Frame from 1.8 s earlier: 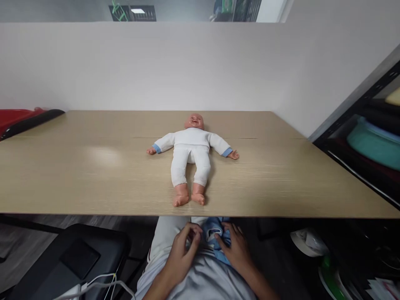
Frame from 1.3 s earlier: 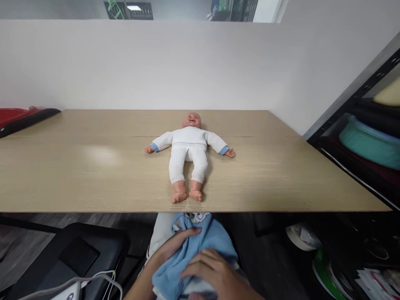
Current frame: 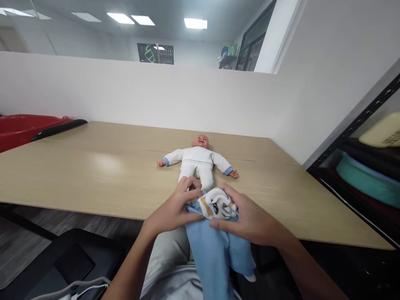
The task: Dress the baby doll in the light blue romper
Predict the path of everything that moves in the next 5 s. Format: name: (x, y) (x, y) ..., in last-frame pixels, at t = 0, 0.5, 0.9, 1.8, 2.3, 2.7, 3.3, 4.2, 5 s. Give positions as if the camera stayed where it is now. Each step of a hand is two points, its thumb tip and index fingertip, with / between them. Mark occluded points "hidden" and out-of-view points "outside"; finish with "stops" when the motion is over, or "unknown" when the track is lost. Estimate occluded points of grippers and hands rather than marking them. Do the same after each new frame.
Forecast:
light blue romper: (216, 233) (216, 237) (203, 237) (198, 226) (195, 222) (191, 223) (190, 223) (190, 220) (188, 209)
left hand: (210, 218)/(209, 205) (205, 247)/(204, 234) (189, 214)/(204, 210) (182, 212)/(184, 218) (174, 212)/(177, 206) (173, 212)/(179, 202) (173, 210)/(178, 195) (178, 206)/(177, 192) (172, 173)/(176, 165)
right hand: (210, 223)/(208, 201) (213, 210)/(205, 198) (211, 224)/(199, 209) (186, 207)/(184, 197) (192, 213)/(189, 200) (193, 210)/(189, 194) (194, 215)/(187, 199) (191, 206)/(187, 201) (187, 188)/(184, 175)

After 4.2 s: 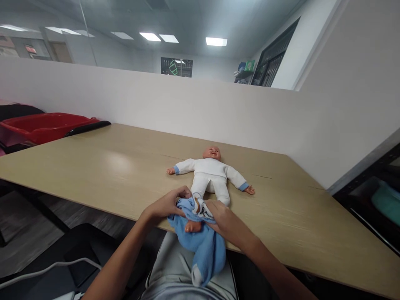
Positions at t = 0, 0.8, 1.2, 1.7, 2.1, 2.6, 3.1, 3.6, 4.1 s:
light blue romper: (200, 235) (199, 222) (202, 227) (208, 224) (217, 225) (217, 220) (219, 225) (223, 233) (218, 213)
left hand: (190, 217)/(190, 202) (188, 182)/(192, 174) (204, 205)/(208, 200) (212, 208)/(218, 202) (226, 210)/(227, 206) (223, 214)/(224, 213) (231, 227)/(225, 225) (221, 237)/(211, 225) (215, 217)/(226, 199)
right hand: (204, 220)/(199, 213) (201, 199)/(198, 185) (210, 225)/(211, 212) (221, 239)/(212, 225) (226, 228)/(216, 219) (232, 213)/(222, 207) (233, 220)/(228, 213) (235, 247)/(232, 226) (233, 223)/(233, 210)

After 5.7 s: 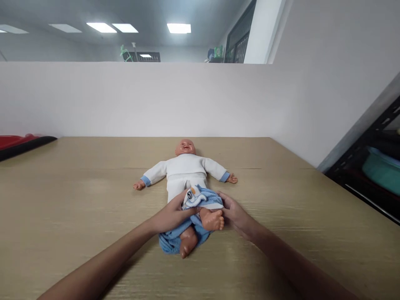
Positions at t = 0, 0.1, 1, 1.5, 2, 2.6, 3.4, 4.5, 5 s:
baby doll in white clothes: (186, 177) (186, 177) (184, 178) (183, 178) (183, 179) (184, 177) (184, 177) (187, 184) (186, 185)
light blue romper: (193, 215) (192, 214) (191, 215) (190, 200) (188, 196) (186, 194) (187, 191) (192, 195) (191, 197)
left hand: (202, 210)/(203, 194) (202, 208)/(203, 192) (178, 217)/(176, 207) (173, 189)/(174, 192) (175, 187)/(173, 186) (174, 178)/(170, 185) (165, 192)/(170, 181) (170, 185)/(176, 182) unknown

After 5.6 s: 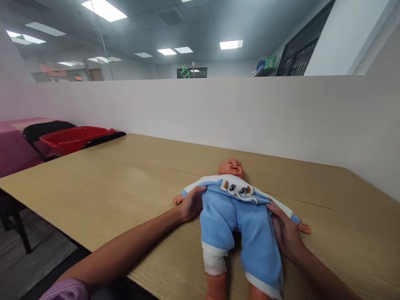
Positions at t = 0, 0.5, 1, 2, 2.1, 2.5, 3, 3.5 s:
light blue romper: (238, 219) (233, 219) (233, 222) (233, 223) (234, 222) (233, 221) (231, 223) (231, 225)
left hand: (207, 186)/(212, 189) (207, 176)/(208, 181) (217, 189)/(218, 187) (210, 186)/(210, 186) (211, 186)/(212, 186) (204, 184)/(205, 180) (206, 179)/(200, 178) (204, 191)/(201, 182)
right hand: (264, 205)/(259, 197) (261, 196)/(259, 192) (259, 194)/(259, 195) (191, 173)/(192, 174) (196, 178)/(195, 174) (215, 180)/(205, 176) (207, 176)/(202, 182) (204, 173)/(204, 173)

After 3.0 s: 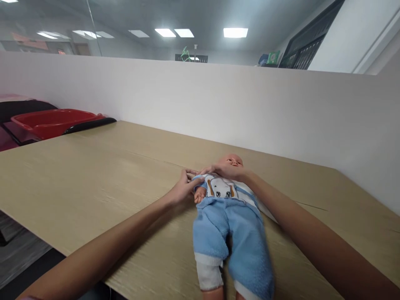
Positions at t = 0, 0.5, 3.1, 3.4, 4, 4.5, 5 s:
baby doll in white clothes: (226, 204) (226, 202) (220, 198) (222, 198) (218, 198) (226, 199) (224, 195)
light blue romper: (229, 227) (228, 228) (218, 219) (218, 216) (214, 215) (218, 221) (218, 213)
left hand: (203, 177)/(196, 176) (201, 190)/(198, 180) (205, 180)/(204, 170) (207, 173)/(202, 174) (219, 172)/(218, 166) (248, 196)/(246, 194) (253, 192)/(250, 189)
right hand: (205, 173)/(199, 180) (201, 169)/(201, 170) (191, 155)/(192, 155) (220, 169)/(211, 167) (278, 224)/(274, 203) (280, 208)/(283, 197) (249, 205)/(243, 194)

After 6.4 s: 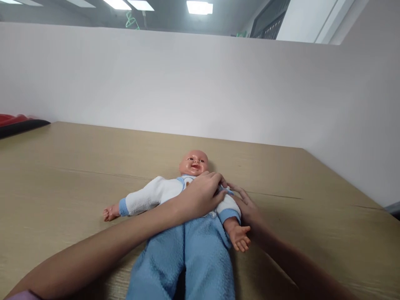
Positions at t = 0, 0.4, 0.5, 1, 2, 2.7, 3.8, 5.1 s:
baby doll in white clothes: (191, 217) (191, 216) (189, 214) (195, 209) (195, 216) (199, 216) (200, 221) (173, 198)
light blue romper: (186, 247) (184, 245) (182, 243) (188, 237) (191, 243) (202, 246) (199, 260) (154, 236)
left hand: (225, 193)/(226, 189) (220, 184)/(220, 184) (216, 182)/(216, 182) (204, 177)/(207, 174) (165, 202)/(165, 208) (166, 216)/(170, 216) (246, 220)/(245, 203) (147, 141)/(176, 147)
right hand: (229, 195)/(224, 188) (223, 186)/(221, 194) (219, 185)/(220, 190) (252, 215)/(229, 193) (231, 215)/(233, 225) (233, 217)/(232, 227) (258, 227)/(259, 223) (251, 233)/(250, 231)

